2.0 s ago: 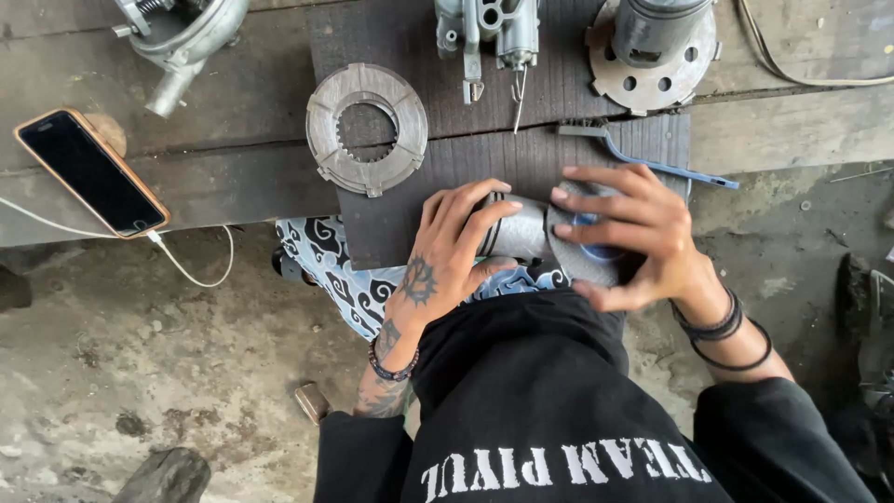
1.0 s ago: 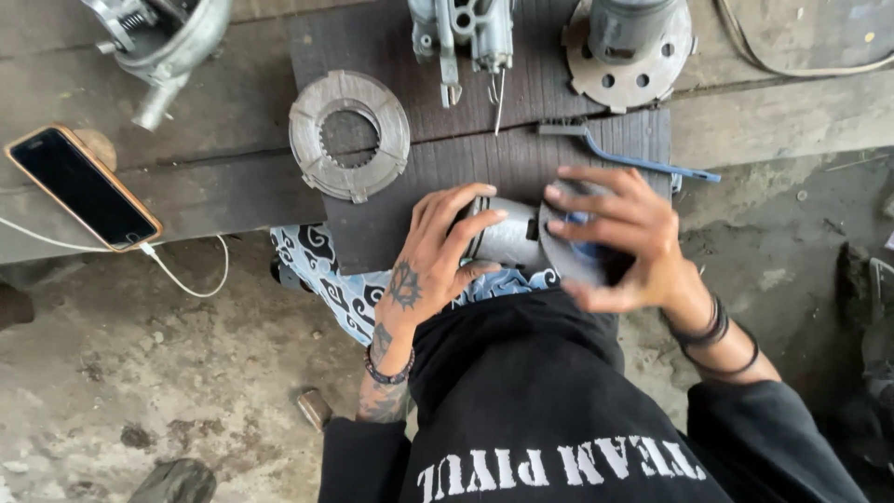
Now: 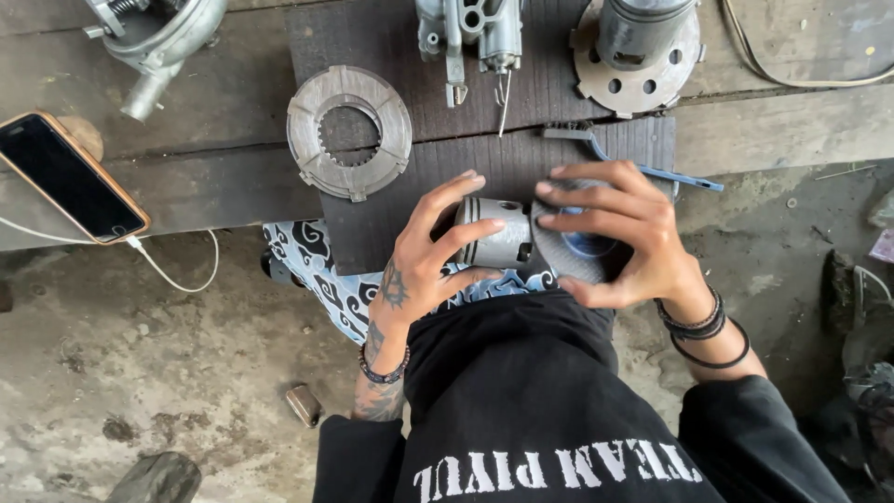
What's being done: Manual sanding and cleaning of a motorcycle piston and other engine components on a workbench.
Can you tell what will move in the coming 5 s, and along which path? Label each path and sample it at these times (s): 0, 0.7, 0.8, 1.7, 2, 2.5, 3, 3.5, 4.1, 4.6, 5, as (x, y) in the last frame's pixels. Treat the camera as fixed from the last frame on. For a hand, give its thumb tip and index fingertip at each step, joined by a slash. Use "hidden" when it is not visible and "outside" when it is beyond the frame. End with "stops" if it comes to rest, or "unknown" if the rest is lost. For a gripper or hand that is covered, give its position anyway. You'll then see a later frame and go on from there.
gray grinding disc with blue label: (581, 233) (570, 258) (569, 266) (557, 287) (582, 254) (574, 273) (555, 281) (573, 244) (539, 278) (561, 237) (561, 259)
left hand: (506, 263)/(506, 216) (521, 271)/(499, 196) (515, 270)/(498, 197) (521, 264)/(498, 198) (520, 262)/(498, 196) (524, 259)/(496, 195) (507, 259)/(495, 201) (513, 262)/(491, 203) (498, 253)/(485, 195) (514, 265)/(481, 209) (514, 254)/(482, 190)
right hand: (556, 279)/(543, 222) (543, 311)/(535, 263) (544, 327)/(537, 276) (529, 324)/(515, 299) (549, 294)/(545, 256) (533, 316)/(521, 281) (523, 323)/(502, 286) (539, 283)/(528, 241) (506, 308)/(488, 282) (528, 270)/(514, 241) (531, 305)/(518, 256)

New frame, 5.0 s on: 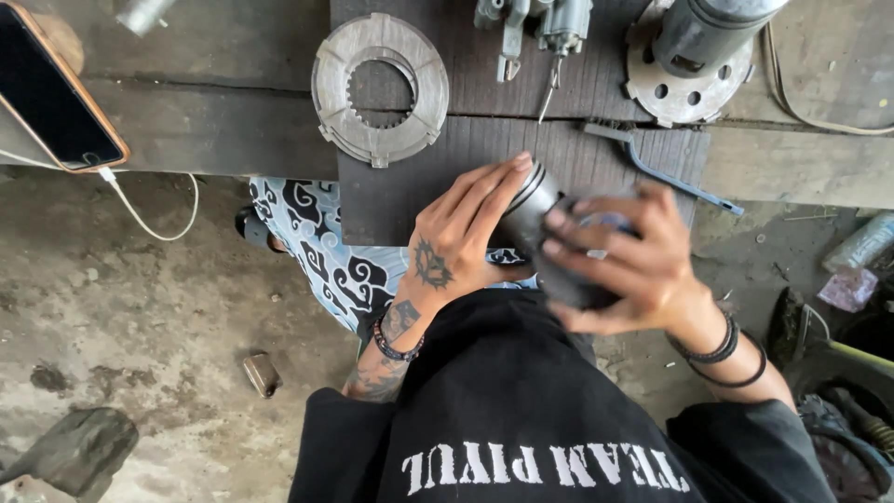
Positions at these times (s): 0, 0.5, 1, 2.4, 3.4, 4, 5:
silver metal piston: (532, 207) (535, 200) (535, 221) (532, 219) (537, 217) (540, 221) (547, 222)
gray grinding disc with blue label: (592, 253) (579, 254) (616, 217) (609, 219) (617, 262) (620, 256) (630, 273)
left hand: (538, 243)/(528, 168) (522, 236)/(527, 166) (553, 244)/(530, 174) (548, 249)/(531, 192) (552, 237)/(532, 190) (554, 240)/(532, 193) (568, 264)/(526, 205)
right hand: (551, 297)/(548, 244) (531, 280)/(522, 249) (557, 258)/(561, 210) (572, 262)/(568, 199) (575, 312)/(578, 255) (570, 300)/(584, 236) (583, 304)/(596, 246)

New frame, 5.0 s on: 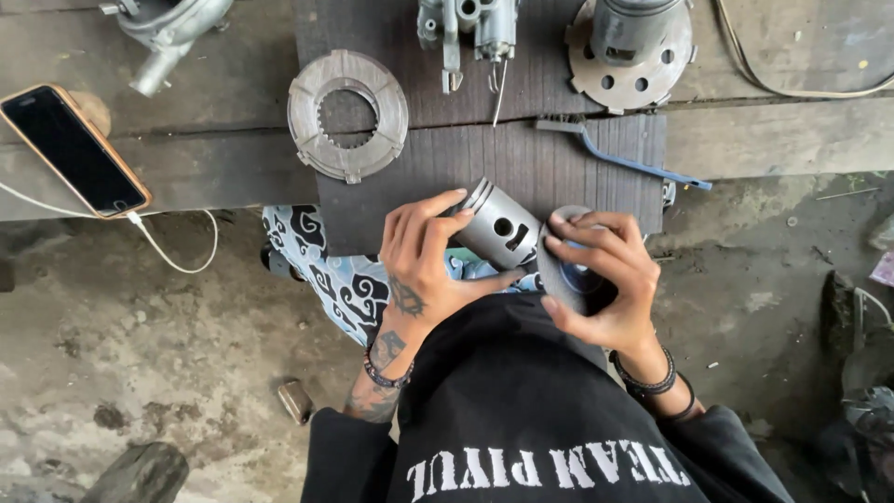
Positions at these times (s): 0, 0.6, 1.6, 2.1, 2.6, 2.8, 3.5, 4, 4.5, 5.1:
gray grinding disc with blue label: (576, 263) (552, 260) (547, 256) (548, 222) (544, 217) (540, 219) (554, 238) (548, 229) (566, 272) (544, 246)
left hand: (523, 261)/(473, 212) (519, 253)/(473, 177) (515, 253)/(474, 178) (524, 257)/(476, 180) (521, 250)/(476, 181) (518, 249)/(476, 181) (519, 258)/(476, 182) (520, 257)/(478, 183) (515, 258)/(480, 187) (522, 249)/(478, 179)
right hand: (536, 295)/(545, 242) (510, 307)/(510, 257) (516, 303)/(510, 263) (505, 262)/(507, 213) (494, 248)/(502, 206) (494, 258)/(500, 218) (519, 283)/(520, 234) (504, 275)/(505, 227) (523, 312)/(526, 273) (502, 285)/(500, 245)

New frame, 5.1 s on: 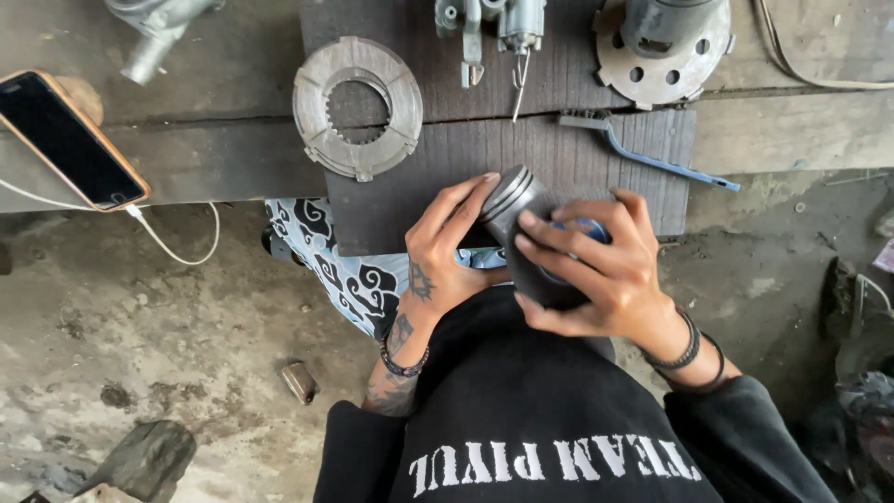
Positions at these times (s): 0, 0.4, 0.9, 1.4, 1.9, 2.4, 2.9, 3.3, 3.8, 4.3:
silver metal piston: (515, 212) (520, 215) (530, 216) (531, 217) (537, 216) (527, 203) (520, 208) (492, 205) (515, 212) (510, 219)
gray grinding disc with blue label: (566, 249) (579, 246) (663, 231) (667, 253) (647, 248) (612, 248) (585, 272) (553, 202) (578, 253) (566, 231)
left hand: (541, 249)/(498, 176) (544, 254)/(506, 177) (542, 255)/(504, 174) (555, 266)/(525, 208) (564, 265)/(505, 168) (541, 246)/(498, 158) (532, 247)/(507, 177) (535, 235)/(503, 174) (525, 247)/(506, 177) (522, 256)/(504, 183)
right hand: (520, 288)/(520, 246) (538, 296)/(541, 239) (611, 270)/(631, 217) (631, 298)/(636, 235) (611, 297)/(613, 240) (573, 293)/(574, 243) (543, 320)/(543, 271) (511, 237)/(510, 191) (536, 290)/(546, 242) (530, 265)/(538, 214)

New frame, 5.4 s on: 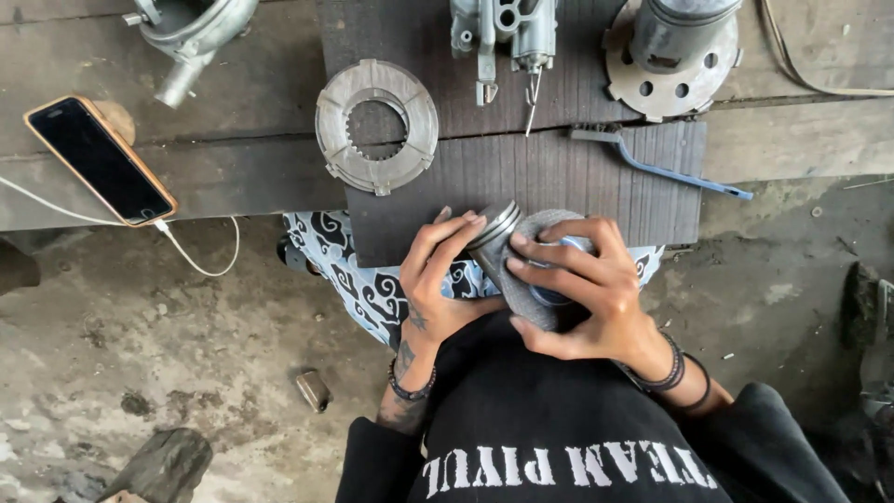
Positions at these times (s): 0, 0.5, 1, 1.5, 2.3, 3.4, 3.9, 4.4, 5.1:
silver metal piston: (496, 240) (492, 242) (486, 247) (485, 240) (501, 253) (519, 247) (536, 255) (517, 250) (456, 246)
gray grinding disc with blue label: (550, 271) (550, 265) (544, 258) (540, 270) (633, 292) (630, 259) (632, 282) (602, 322) (675, 277)
left hand: (527, 270)/(483, 217) (526, 266)/(479, 224) (526, 271)/(483, 223) (504, 253)/(485, 219) (511, 292)/(466, 213) (457, 224)/(522, 202) (524, 279)/(519, 205) (493, 268)/(496, 226) (497, 293)/(430, 184)
right hand: (512, 312)/(507, 267) (499, 309)/(503, 268) (498, 290)/(504, 252) (490, 313)/(496, 278) (622, 338)/(617, 274) (591, 310)/(599, 231) (597, 344)/(608, 250) (556, 386)/(551, 344) (703, 338)/(678, 236)

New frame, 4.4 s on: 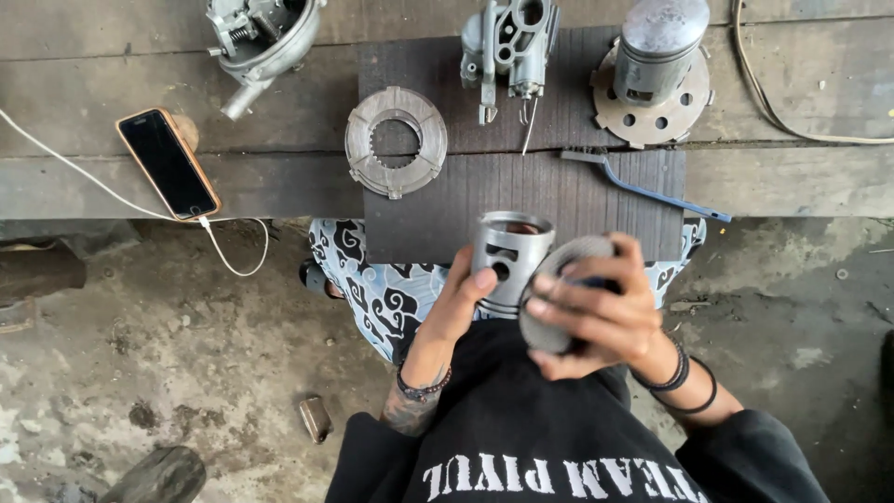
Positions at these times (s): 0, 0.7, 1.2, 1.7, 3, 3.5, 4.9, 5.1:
silver metal piston: (510, 261) (452, 226) (470, 241) (475, 246) (482, 230) stops
gray grinding disc with blue label: (573, 295) (641, 270) (628, 288) (557, 279) (562, 272) (556, 277) (714, 238) (718, 228)
left hand: (487, 273)/(493, 242) (485, 272)/(433, 171) (449, 230)/(458, 197) (468, 218)/(452, 219) (463, 188)/(448, 208) (460, 192)/(453, 199) (465, 222)/(456, 178) (503, 233)/(475, 181)
right hand: (533, 354)/(528, 314) (667, 323)/(644, 237) (621, 349)/(621, 262) (521, 326)/(520, 277) (524, 312)/(518, 272) (520, 320)/(512, 282) (736, 277)/(735, 199) (720, 271)/(735, 195)

